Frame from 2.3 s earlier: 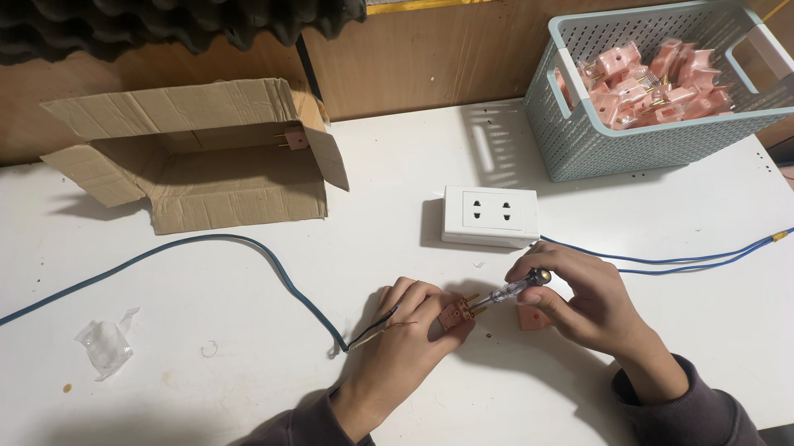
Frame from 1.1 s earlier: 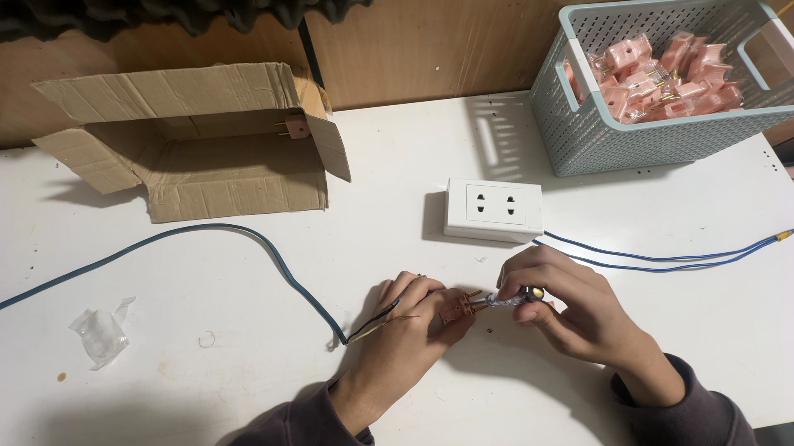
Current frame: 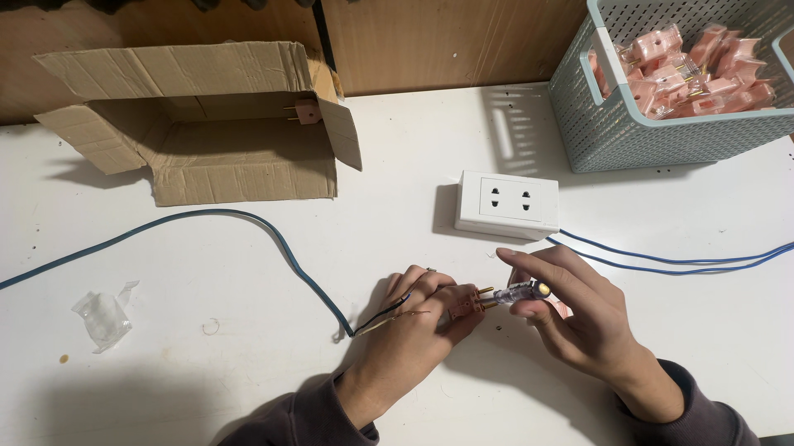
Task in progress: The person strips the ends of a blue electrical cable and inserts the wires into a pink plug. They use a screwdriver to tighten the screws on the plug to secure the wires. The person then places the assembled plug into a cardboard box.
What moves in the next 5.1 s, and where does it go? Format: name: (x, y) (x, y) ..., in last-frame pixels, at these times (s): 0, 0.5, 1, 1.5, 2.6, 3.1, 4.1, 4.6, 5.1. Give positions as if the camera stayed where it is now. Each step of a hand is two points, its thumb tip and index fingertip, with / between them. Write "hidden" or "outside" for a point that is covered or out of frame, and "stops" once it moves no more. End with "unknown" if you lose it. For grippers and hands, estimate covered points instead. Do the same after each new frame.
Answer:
right hand: (523, 306)/(509, 256) (515, 303)/(510, 251) (531, 287)/(518, 256) (533, 295)/(515, 278) (534, 277)/(529, 270) (523, 322)/(522, 274) (528, 302)/(522, 273) (552, 292)/(524, 274) (546, 291)/(529, 272)

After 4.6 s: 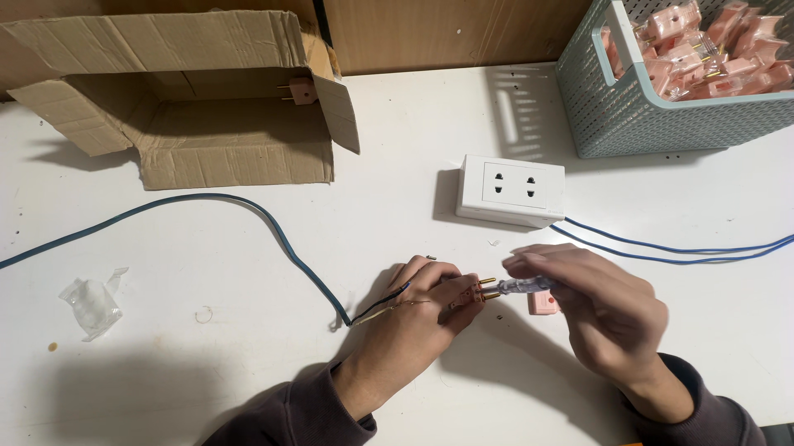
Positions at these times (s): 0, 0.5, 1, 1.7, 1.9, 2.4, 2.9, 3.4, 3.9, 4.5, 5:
clear-handled tester screwdriver: (521, 285) (517, 281) (516, 288) (523, 286) (569, 271) (573, 266) stops
left hand: (478, 302)/(476, 286) (479, 303)/(477, 287) (479, 306)/(479, 288) (478, 303)/(477, 286) (480, 304)/(478, 287) (476, 295)/(470, 275) (453, 271)/(448, 253) (453, 271)/(455, 241) (486, 327)/(474, 283) outside/(442, 422) (398, 297)/(397, 279)
right hand: (559, 283)/(530, 264) (552, 282)/(535, 262) (519, 308)/(521, 270) (544, 294)/(538, 267) (597, 282)/(582, 257) (514, 293)/(493, 260) (493, 302)/(483, 282) (501, 300)/(480, 266) (511, 289)/(499, 267) (535, 281)/(500, 243) (535, 276)/(504, 249)

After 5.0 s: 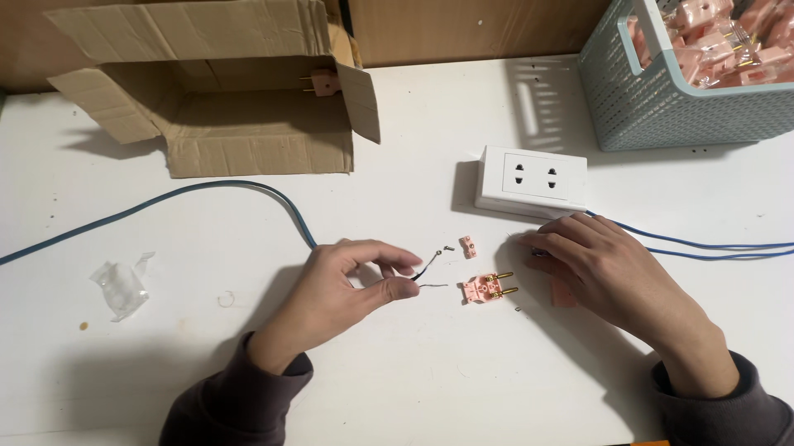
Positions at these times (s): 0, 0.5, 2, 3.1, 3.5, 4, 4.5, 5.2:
clear-handled tester screwdriver: (523, 243) (523, 243) (523, 243) (523, 243) (523, 243) (523, 243) (566, 255) (622, 225)
blue cable with stripped ends: (248, 185) (252, 184) (249, 196) (252, 195) (254, 197) (255, 197) (258, 195) (263, 199)
left hand: (420, 287)/(418, 270) (437, 290)/(443, 282) (454, 292)/(457, 289) (425, 287)/(452, 293) (461, 290)/(457, 289) (464, 290)/(458, 297) (461, 288)/(461, 279) (494, 311)/(487, 266)
right hand: (555, 271)/(524, 244) (526, 263)/(515, 251) (502, 298)/(487, 273) (502, 301)/(485, 273) (499, 301)/(485, 276) (501, 302)/(483, 272) (561, 261)/(542, 232) (626, 238)/(638, 208)

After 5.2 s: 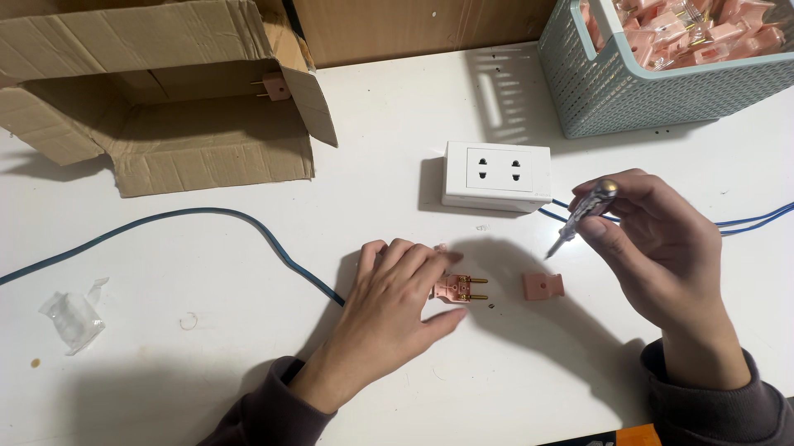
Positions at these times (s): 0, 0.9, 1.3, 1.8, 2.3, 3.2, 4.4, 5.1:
clear-handled tester screwdriver: (583, 214) (513, 257) (510, 261) (508, 276) (506, 272) (508, 266) (531, 271) (515, 282)
left hand: (464, 311)/(455, 266) (465, 306)/(461, 277) (464, 304)/(471, 275) (479, 302)/(472, 280) (483, 301)/(472, 281) (476, 301)/(464, 285) (479, 318)/(463, 276) (477, 306)/(466, 281)
right hand: (589, 227)/(599, 196) (521, 273)/(519, 243) (521, 275)/(531, 226) (528, 285)/(519, 254) (538, 273)/(523, 254) (540, 274)/(535, 238) (553, 276)/(570, 247) (532, 290)/(540, 268)

